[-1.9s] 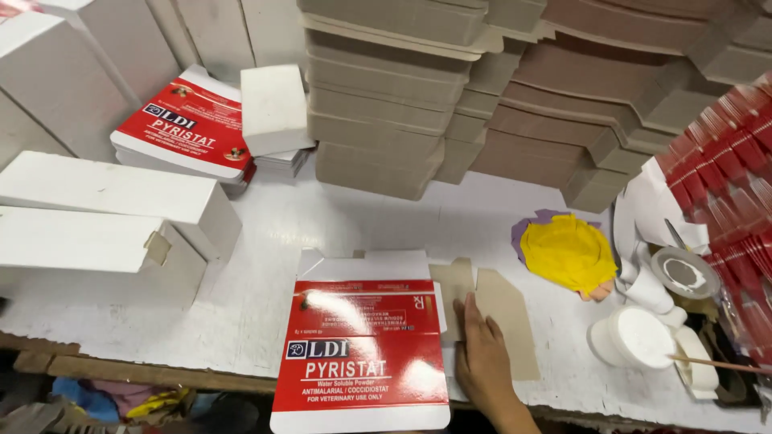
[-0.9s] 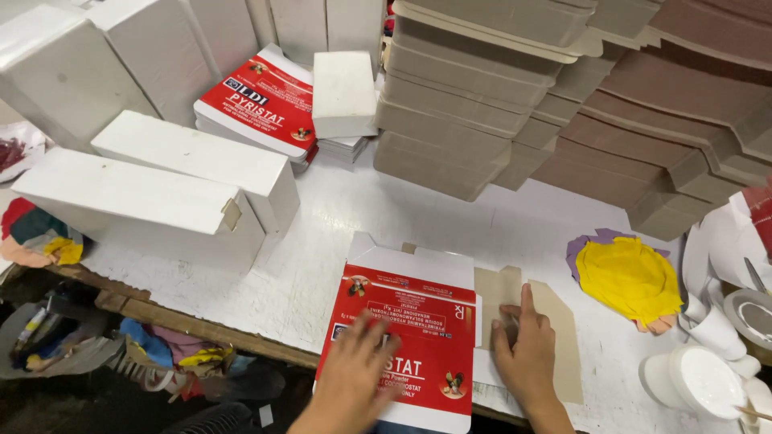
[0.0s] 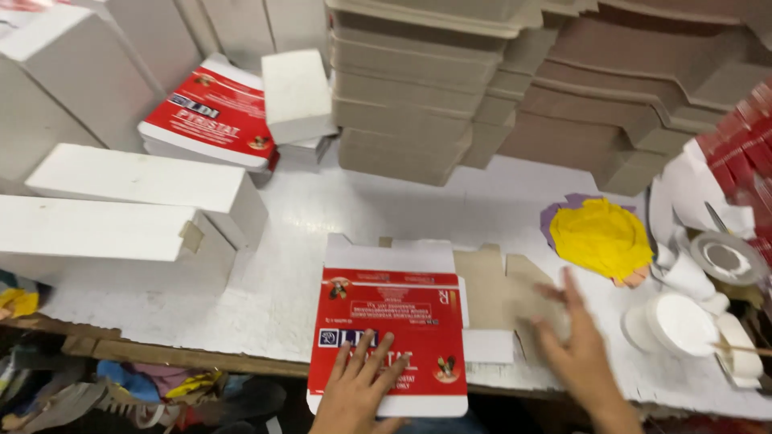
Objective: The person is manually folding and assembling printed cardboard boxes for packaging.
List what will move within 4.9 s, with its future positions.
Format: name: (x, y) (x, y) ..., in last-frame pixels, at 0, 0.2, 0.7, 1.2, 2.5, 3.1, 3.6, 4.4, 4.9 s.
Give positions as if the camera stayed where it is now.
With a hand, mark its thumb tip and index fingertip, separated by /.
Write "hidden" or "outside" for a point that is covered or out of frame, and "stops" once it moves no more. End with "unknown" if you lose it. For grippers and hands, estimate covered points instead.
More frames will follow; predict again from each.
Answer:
left hand: (410, 425)/(407, 357) (410, 427)/(407, 358) (406, 422)/(408, 351) (408, 422)/(408, 355) (417, 420)/(407, 357) (418, 418)/(409, 357) (413, 419)/(409, 354) (396, 401)/(412, 356) (382, 384)/(408, 359)
right hand: (535, 324)/(569, 272) (680, 343)/(734, 303) (665, 360)/(696, 342) (662, 354)/(699, 337) (484, 297)/(470, 287) (490, 298)/(469, 284) (538, 315)/(539, 285) (538, 277)/(561, 241) (574, 274)/(592, 256)

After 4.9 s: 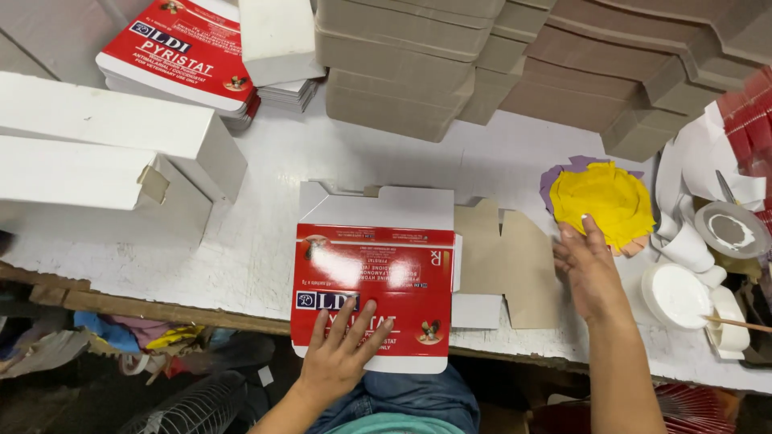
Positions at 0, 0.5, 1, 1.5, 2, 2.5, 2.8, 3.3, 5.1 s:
red and white Pyristat carton blank: (398, 277) (389, 289) (393, 286) (397, 287) (397, 287) (396, 288) (396, 285) (391, 291) (369, 287)
left hand: (362, 343)/(388, 319) (361, 371)/(385, 320) (357, 315)/(334, 257) (357, 315)/(338, 258) (359, 315)/(339, 259) (355, 312)/(338, 256) (371, 286)/(354, 251) (454, 266)/(426, 233) (446, 301)/(439, 261)
right hand: (565, 234)/(585, 216) (469, 278)/(494, 229) (463, 281)/(485, 236) stops

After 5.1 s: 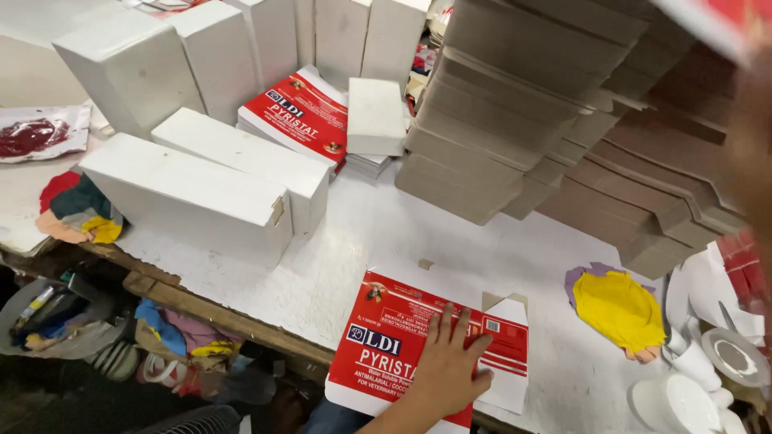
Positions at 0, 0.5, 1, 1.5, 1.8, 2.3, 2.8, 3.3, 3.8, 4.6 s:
left hand: (489, 376)/(487, 337) outside unknown

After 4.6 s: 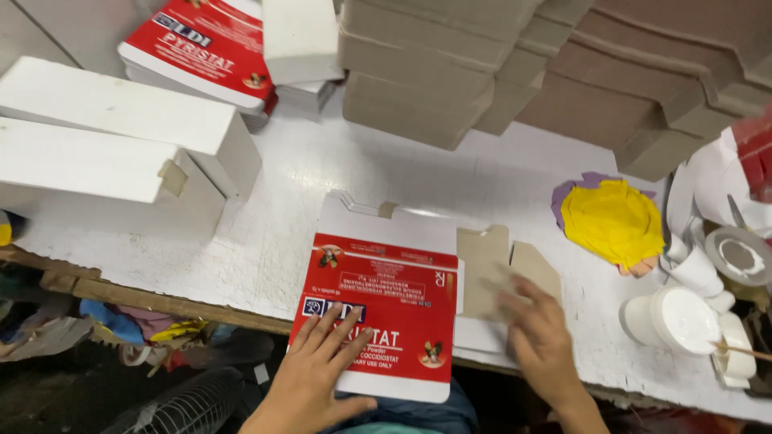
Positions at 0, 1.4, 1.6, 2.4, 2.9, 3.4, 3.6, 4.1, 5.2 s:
left hand: (376, 400)/(368, 327) (333, 182)/(319, 188) (334, 181)/(321, 189) outside (224, 161)/(209, 154) (84, 261)/(186, 281) (320, 294)/(320, 263) (372, 327)/(350, 275) (376, 322)/(359, 270)
right hand: (515, 324)/(504, 300) (531, 303)/(572, 263) (532, 303)/(573, 264) (534, 304)/(578, 265) (536, 303)/(582, 264) (534, 305)/(581, 268) (534, 303)/(582, 267) (552, 301)/(594, 274) (481, 302)/(500, 259)

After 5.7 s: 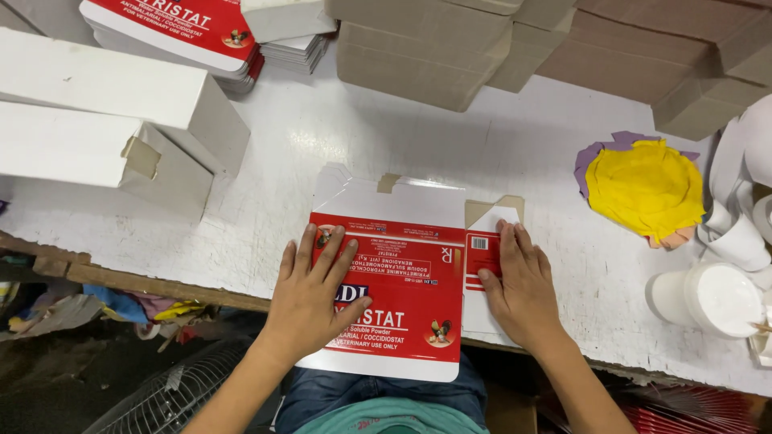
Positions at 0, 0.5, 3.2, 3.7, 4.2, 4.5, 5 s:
red and white Pyristat carton blank: hidden hidden (405, 232) (401, 285) (397, 272) (401, 275) (402, 276)
left hand: (367, 299)/(351, 241) (364, 302)/(350, 240) (467, 311)/(458, 276) unknown
right hand: (484, 272)/(510, 224) (480, 273)/(504, 225) (455, 374)/(431, 356) (473, 283)/(487, 237) (474, 276)/(493, 228) (479, 275)/(497, 227) (480, 276)/(501, 227)

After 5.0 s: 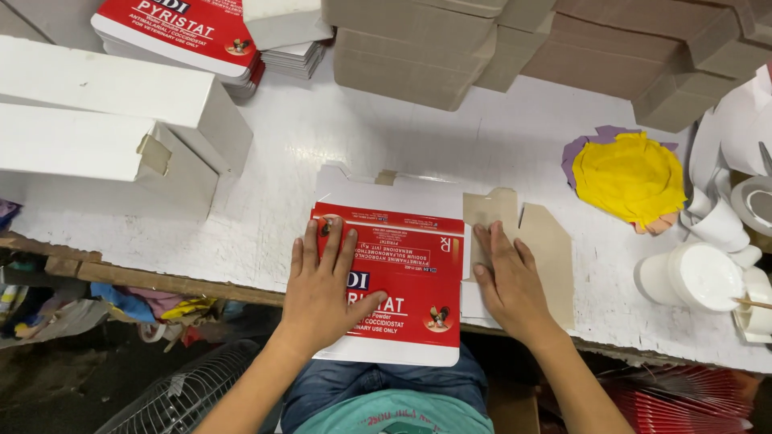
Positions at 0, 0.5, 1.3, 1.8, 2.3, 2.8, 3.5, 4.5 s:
left hand: (382, 295)/(348, 230) (383, 296)/(353, 232) (395, 371)/(389, 299) (393, 375)/(384, 304) stops
right hand: (480, 268)/(498, 221) (526, 280)/(565, 230) (666, 297)/(696, 287) (695, 314)/(702, 293) (484, 264)/(473, 243) (482, 253)/(464, 234) (566, 262)/(577, 228) (479, 280)/(495, 233)

